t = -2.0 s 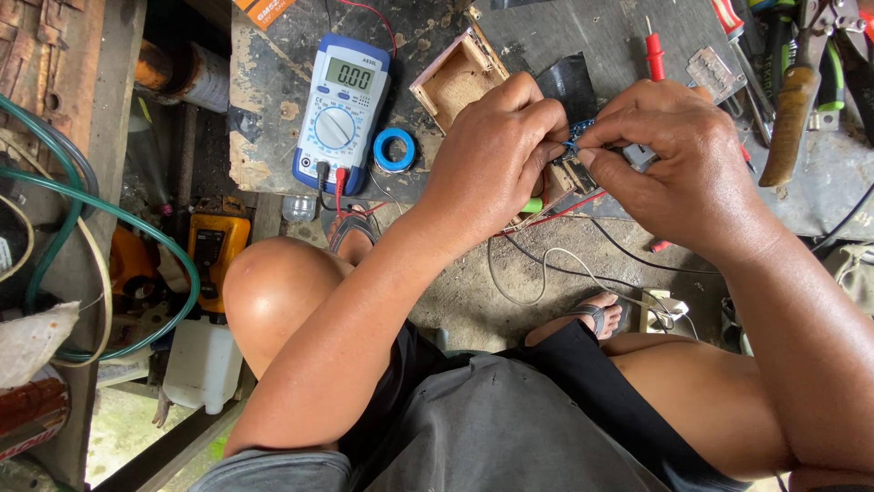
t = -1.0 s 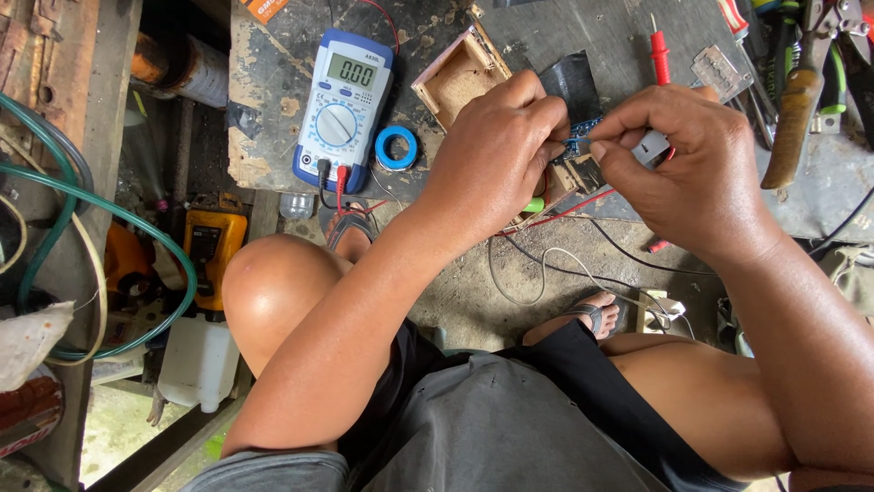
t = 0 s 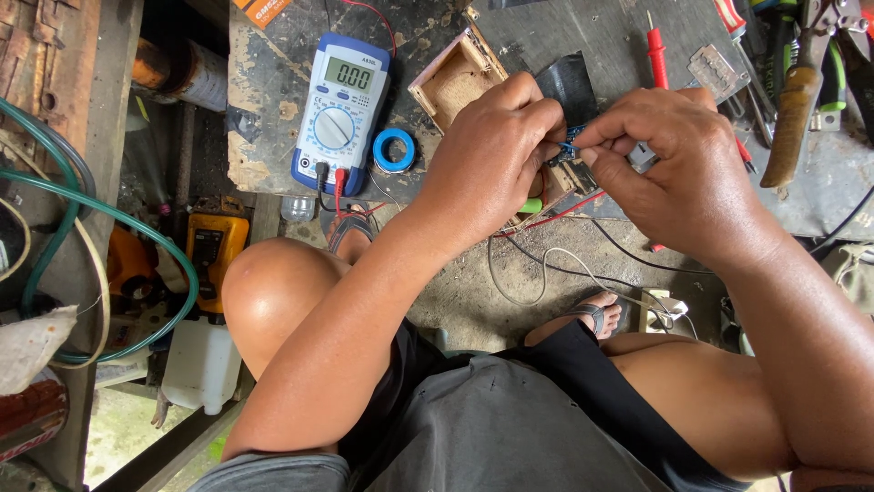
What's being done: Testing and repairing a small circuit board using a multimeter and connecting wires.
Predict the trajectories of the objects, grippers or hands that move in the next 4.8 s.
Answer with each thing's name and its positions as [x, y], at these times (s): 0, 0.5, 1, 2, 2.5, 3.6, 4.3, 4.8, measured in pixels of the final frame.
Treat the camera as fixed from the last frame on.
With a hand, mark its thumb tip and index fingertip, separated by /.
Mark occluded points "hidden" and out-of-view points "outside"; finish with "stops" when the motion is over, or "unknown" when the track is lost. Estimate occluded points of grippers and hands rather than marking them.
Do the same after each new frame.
right hand: [585, 147]/[582, 152] [594, 155]/[577, 153] [585, 153]/[575, 158] [581, 152]/[574, 156] [580, 152]/[574, 155] [576, 159]/[575, 160] [574, 162]/[577, 167] [568, 158]/[577, 161]

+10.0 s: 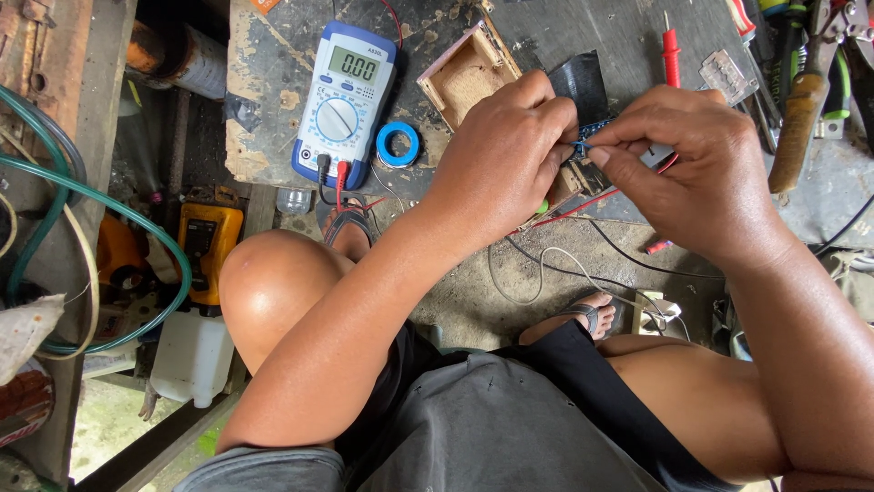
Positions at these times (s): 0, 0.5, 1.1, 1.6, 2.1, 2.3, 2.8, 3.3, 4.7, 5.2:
short thin blue wire: [579, 144] [583, 138] [585, 143] [587, 144] [591, 141] [592, 140] [594, 142] [595, 140] [603, 139] [604, 141]
left hand: [557, 148]/[555, 147] [565, 142]/[558, 148] [560, 151]/[559, 150] [563, 149]/[556, 149] [572, 147]/[569, 142] [575, 146]/[569, 143] [577, 148]/[572, 143] [578, 148]/[571, 147] [583, 145]/[578, 148] [584, 148]/[579, 151]
right hand: [588, 147]/[591, 147] [635, 118]/[627, 118] [622, 149]/[610, 146] [603, 146]/[600, 141] [603, 143]/[604, 142] [603, 141]/[606, 140] [608, 141]/[608, 141] [612, 138]/[609, 138] [621, 139]/[614, 138] [620, 137]/[615, 138]

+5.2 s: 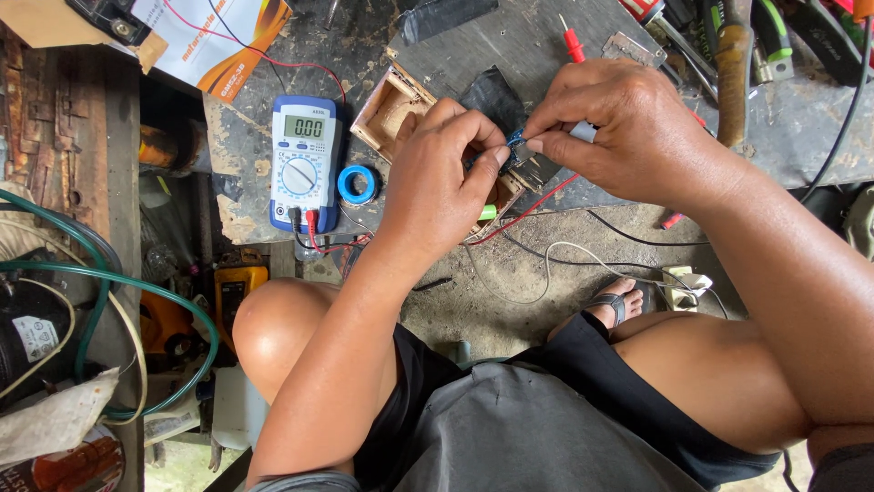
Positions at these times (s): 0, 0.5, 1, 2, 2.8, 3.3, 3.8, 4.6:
short thin blue wire: [518, 142] [516, 148] [515, 148] [514, 150] [514, 154] stops

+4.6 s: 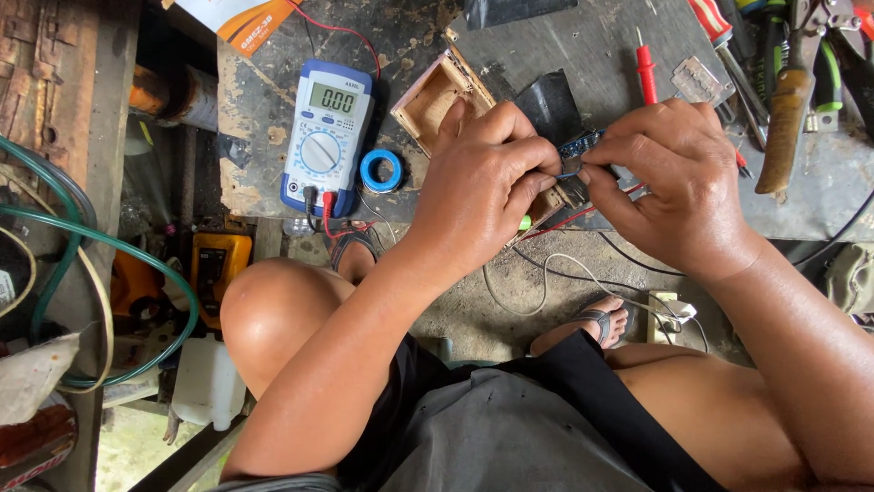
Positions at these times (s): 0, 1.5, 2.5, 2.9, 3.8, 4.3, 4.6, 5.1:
small blue circuit board: [574, 148] [574, 148] [574, 148] [574, 148] [574, 148] [574, 148] [574, 148] [547, 162]
short thin blue wire: [567, 175] [569, 173] [569, 171] [569, 169] [572, 165] [572, 152] [574, 149] [587, 141]
left hand: [545, 174]/[551, 179] [544, 176]/[548, 182] [545, 177]/[548, 180] [546, 175]/[550, 177] [555, 175]/[554, 178] [548, 157]/[557, 158] [555, 149]/[560, 148] [507, 156]/[504, 145]

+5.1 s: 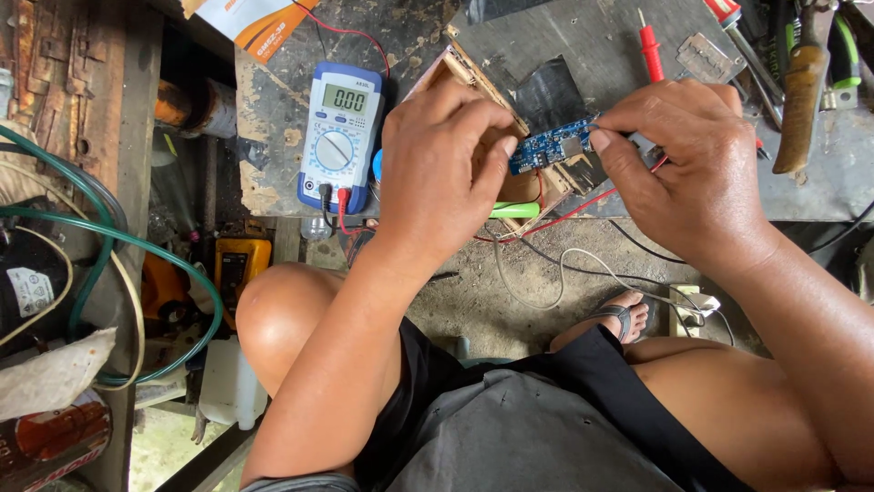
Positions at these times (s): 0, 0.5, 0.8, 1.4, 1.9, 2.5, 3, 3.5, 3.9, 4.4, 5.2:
small blue circuit board: [552, 146] [541, 148] [532, 156] [531, 168] [537, 146] [546, 124] [544, 129] [551, 129] stops
short thin blue wire: [593, 126] [595, 130] [585, 140] [589, 154] [588, 168] [585, 172] [576, 179] stops
left hand: [513, 143]/[510, 133] [519, 177]/[513, 144] [517, 174]/[511, 145] [511, 160]/[506, 164] [503, 155]/[501, 163] [502, 151]/[509, 154] [491, 150]/[504, 154] [514, 140]/[499, 154] [514, 139]/[499, 153] [501, 141]/[499, 154] [505, 145]/[500, 155]
right hand: [599, 128]/[601, 138] [600, 132]/[603, 142] [600, 141]/[598, 144] [608, 156]/[601, 153] [606, 156]/[602, 161] [601, 159]/[601, 173] [594, 169]/[597, 178] [593, 171]/[598, 180] [592, 173]/[597, 182] stops

